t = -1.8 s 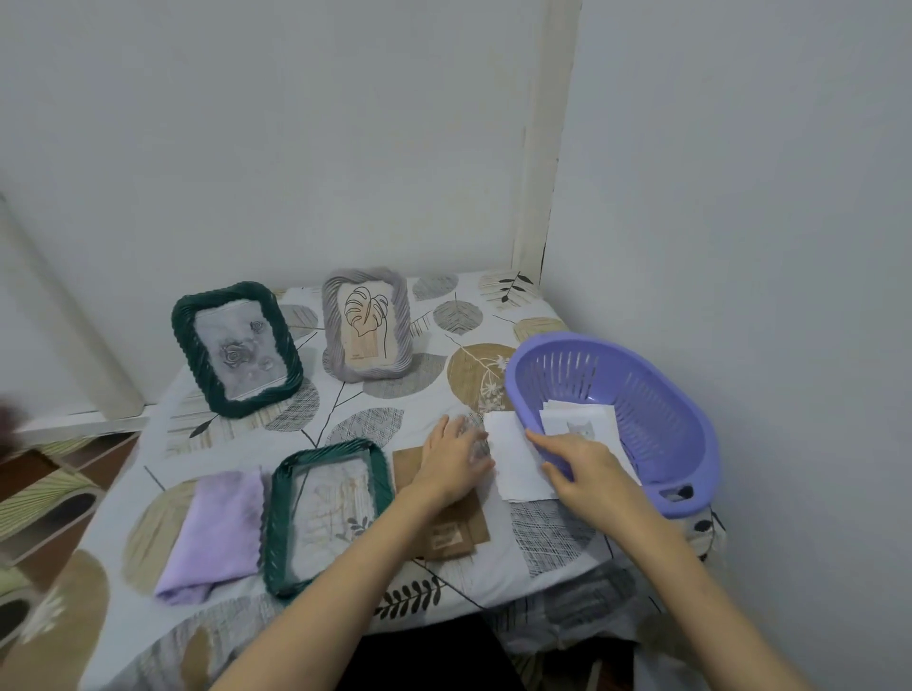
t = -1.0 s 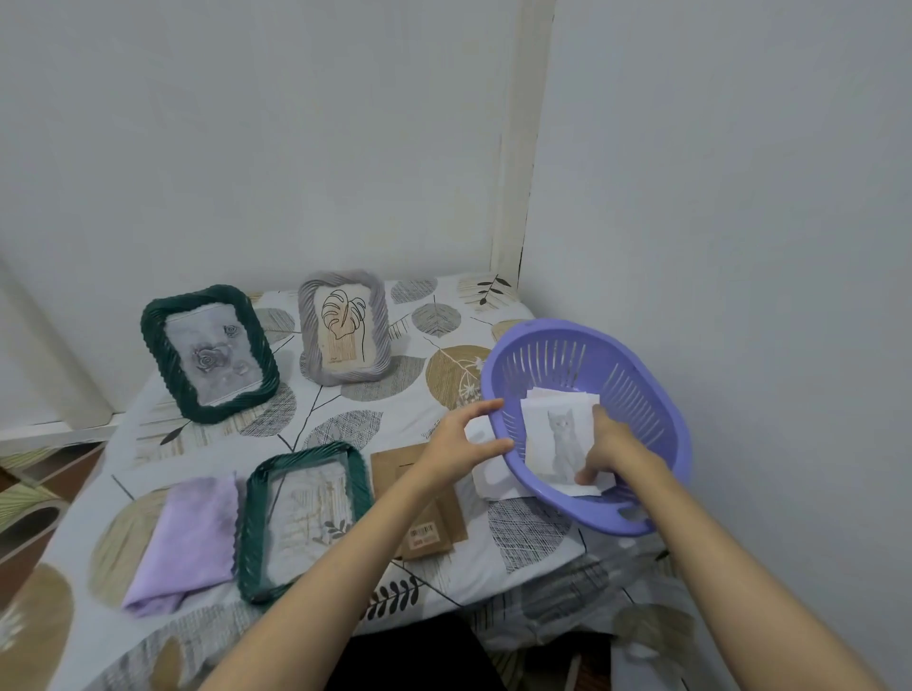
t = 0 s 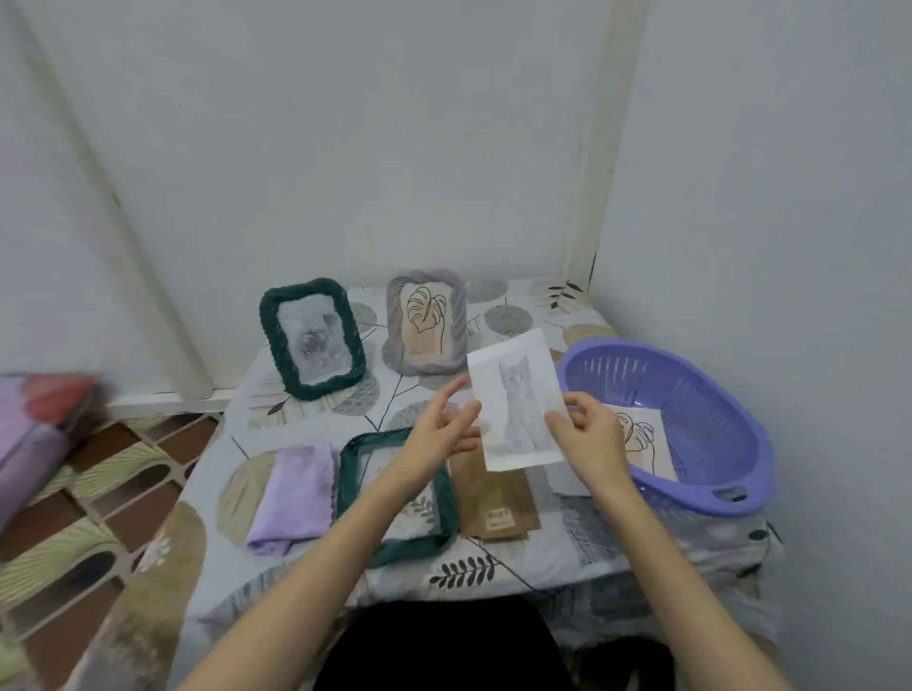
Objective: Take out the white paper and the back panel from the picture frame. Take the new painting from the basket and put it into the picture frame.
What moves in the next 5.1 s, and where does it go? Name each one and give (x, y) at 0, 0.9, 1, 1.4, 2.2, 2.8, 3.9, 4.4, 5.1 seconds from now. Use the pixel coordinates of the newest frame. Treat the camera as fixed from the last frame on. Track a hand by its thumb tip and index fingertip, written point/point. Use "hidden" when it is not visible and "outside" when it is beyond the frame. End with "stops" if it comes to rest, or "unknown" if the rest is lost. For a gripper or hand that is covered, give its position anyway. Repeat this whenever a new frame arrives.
cat drawing: (519, 400) (437, 453) (407, 453) (370, 444) (367, 498) (358, 501) (338, 505) (338, 505) hidden
brown back panel: (493, 492) (493, 492) (493, 492) (493, 492) (493, 492) (493, 492) (493, 469) (401, 487) (384, 491)
left hand: (478, 407)/(472, 378) (396, 482)/(375, 435) (375, 419)/(387, 406) (373, 461)/(379, 406) (373, 517)/(372, 474) (362, 531)/(367, 484) (368, 535)/(368, 475) (370, 537)/(362, 469) (361, 531)/(353, 462)
right hand: (550, 415)/(547, 402) (471, 465)/(488, 427) (439, 458)/(457, 422) (420, 469)/(411, 438) (431, 516)/(415, 487) (414, 519)/(408, 487) (485, 478)/(520, 458) (391, 485)/(415, 447) (370, 489)/(401, 450)

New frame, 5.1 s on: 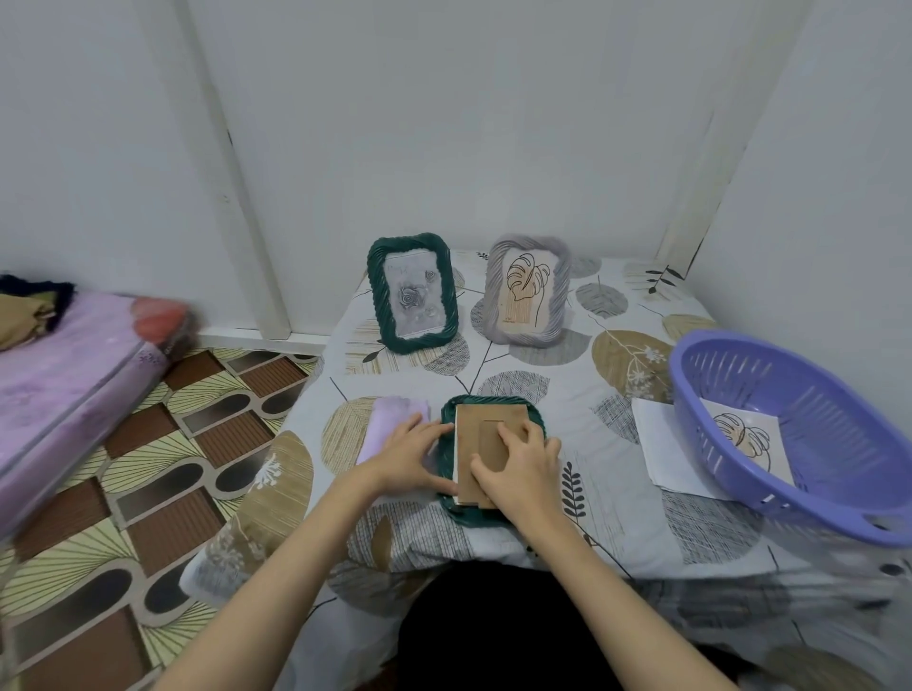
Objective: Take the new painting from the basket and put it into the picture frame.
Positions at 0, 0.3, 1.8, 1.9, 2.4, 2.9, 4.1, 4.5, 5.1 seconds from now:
green picture frame: (492, 460) (492, 460) (497, 462) (500, 463) (518, 470) (517, 470) (514, 471) (519, 470) (511, 469)
brown back panel: (490, 453) (489, 454) (495, 460) (498, 460) (515, 469) stops
left hand: (458, 488)/(451, 420) (454, 473)/(456, 426) (493, 490)/(484, 427) (494, 492)/(484, 429) (511, 501)/(501, 439) (510, 502)/(499, 439) (525, 467)/(521, 421) (518, 434)/(493, 398) (482, 426)/(474, 400)
right hand: (473, 449)/(502, 416) (470, 451)/(500, 417) (533, 497)/(522, 453) (532, 500)/(521, 456) (533, 428)/(536, 402) (531, 433)/(534, 408) (531, 432)/(533, 411) (524, 439)/(535, 412) (508, 456)/(538, 410)

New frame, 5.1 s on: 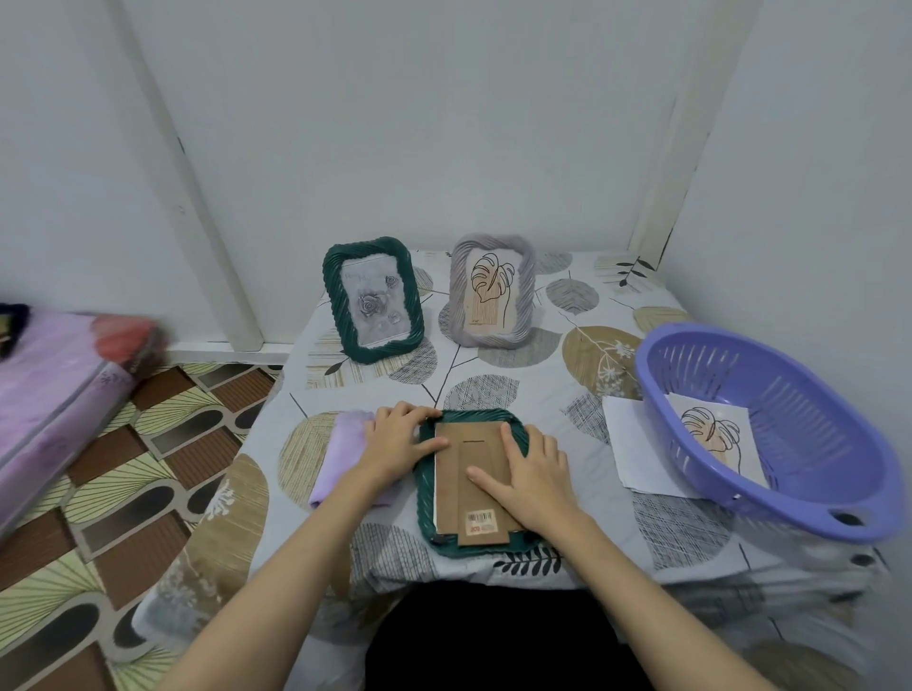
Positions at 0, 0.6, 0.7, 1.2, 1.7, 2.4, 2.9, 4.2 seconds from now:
green picture frame: (476, 482) (478, 484) (482, 486) (477, 495) (478, 498) (477, 507) (475, 502) (530, 484)
left hand: (448, 436)/(440, 409) (455, 442)/(436, 422) (470, 460)/(448, 426) (494, 525)/(485, 464) (493, 526)/(484, 467) (455, 510)/(449, 460) (458, 537)/(456, 479) (504, 478)/(509, 447)
right hand: (469, 470)/(505, 416) (466, 466)/(506, 418) (478, 455)/(504, 418) (519, 535)/(510, 502) (516, 529)/(509, 510) (476, 525)/(489, 472) (478, 526)/(491, 475) (559, 449)/(571, 407)

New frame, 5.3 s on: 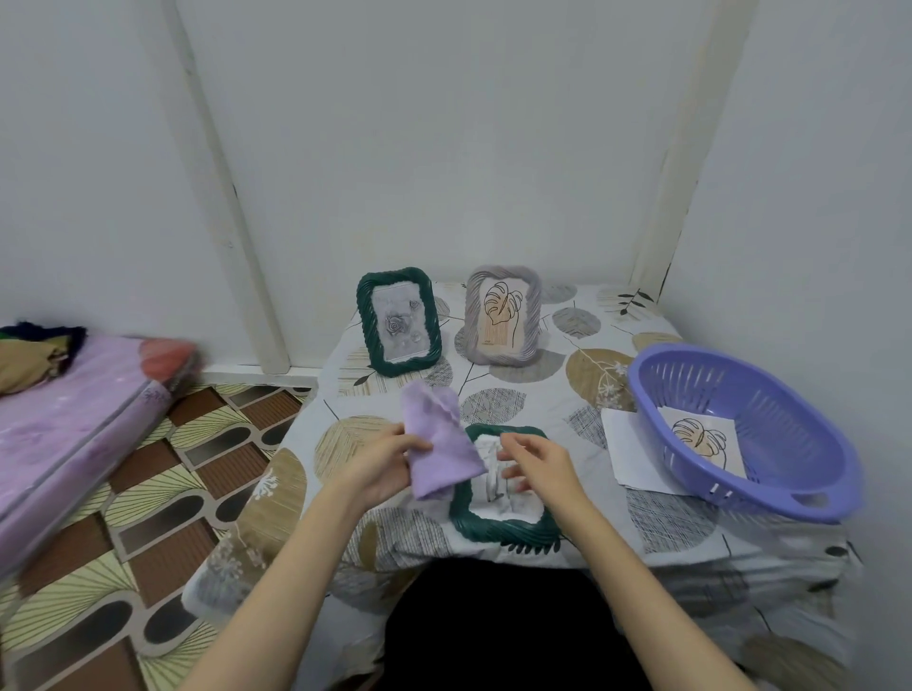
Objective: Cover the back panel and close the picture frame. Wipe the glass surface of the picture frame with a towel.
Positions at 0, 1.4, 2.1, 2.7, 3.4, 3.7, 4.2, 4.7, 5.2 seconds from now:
green picture frame: (503, 487) (503, 487) (503, 487) (500, 468) (494, 461) (495, 462) (497, 463) (498, 468) (501, 471)
lilac towel: (440, 440) (477, 451) (531, 465) (506, 450) (487, 463) (482, 442) (486, 456) (515, 490) (524, 452)
left hand: (435, 449)/(439, 429) (461, 426)/(473, 423) (487, 504)/(469, 436) (483, 522)/(466, 431) stops
right hand: (501, 441)/(502, 443) (482, 429)/(493, 434) (535, 470)/(544, 479) (502, 455)/(514, 457) (499, 484)/(492, 460) (484, 454)/(481, 442) (491, 461)/(474, 443) (527, 506)/(510, 491) (534, 457)/(525, 439)

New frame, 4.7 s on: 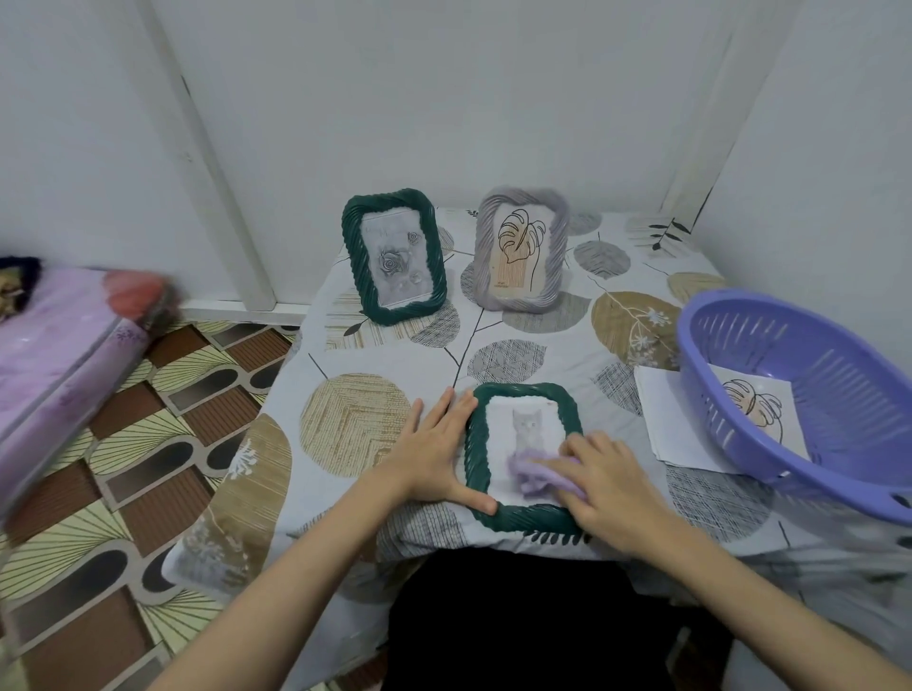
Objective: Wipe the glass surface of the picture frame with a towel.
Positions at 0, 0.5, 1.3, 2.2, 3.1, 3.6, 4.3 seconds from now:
lilac towel: (542, 473) (549, 427) (533, 499) (583, 486) (550, 508) (610, 454) (385, 407)
left hand: (500, 517)/(477, 392) (498, 508)/(478, 393) (502, 513)/(477, 393) (504, 511)/(479, 393) (505, 511)/(480, 392) (511, 412)/(506, 372) (382, 373)/(401, 326)
right hand: (553, 488)/(531, 468) (561, 429)/(548, 405) (536, 503)/(519, 488) (585, 482)/(562, 471) (534, 479)/(514, 452) (589, 422)/(609, 383) (580, 429)/(569, 413)

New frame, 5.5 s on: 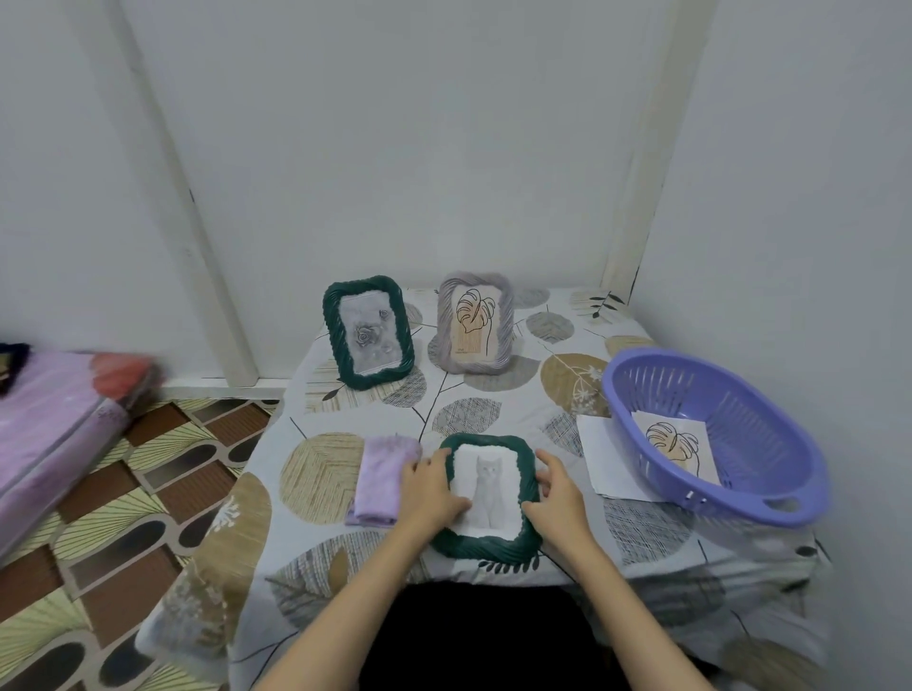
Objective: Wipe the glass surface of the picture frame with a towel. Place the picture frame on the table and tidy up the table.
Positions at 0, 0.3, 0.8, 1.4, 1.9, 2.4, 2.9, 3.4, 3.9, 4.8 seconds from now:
green picture frame: (487, 497) (489, 465) (497, 399) (520, 405) (571, 321) (586, 332) (579, 338) stops
cat drawing: (487, 492) (490, 462) (497, 400) (520, 405) (570, 320) (585, 332) stops
purple plastic basket: (715, 433) (715, 433) (715, 433) (715, 433) (715, 433) (715, 433) (715, 433) (715, 433) (712, 437) (735, 417)
white paper sheet: (611, 460) (611, 460) (611, 460) (611, 460) (611, 460) (611, 460) (611, 460) (611, 460) (611, 462) (614, 440)
left hand: (470, 499)/(446, 447) (481, 482)/(446, 401) (472, 424)/(428, 326) (495, 422)/(461, 327) (538, 336)/(527, 269) (554, 336)/(555, 286) (547, 339)/(549, 291) (559, 392)/(550, 364) (612, 459)/(586, 425) (597, 446)/(603, 409)
right hand: (525, 504)/(531, 453) (536, 492)/(568, 429) (550, 427)/(573, 351) (559, 356)/(569, 304) (614, 272)/(600, 256) (627, 295)/(616, 282) (622, 301)/(608, 286) (662, 345)/(668, 318) (779, 465)/(770, 427) (815, 467)/(805, 425)

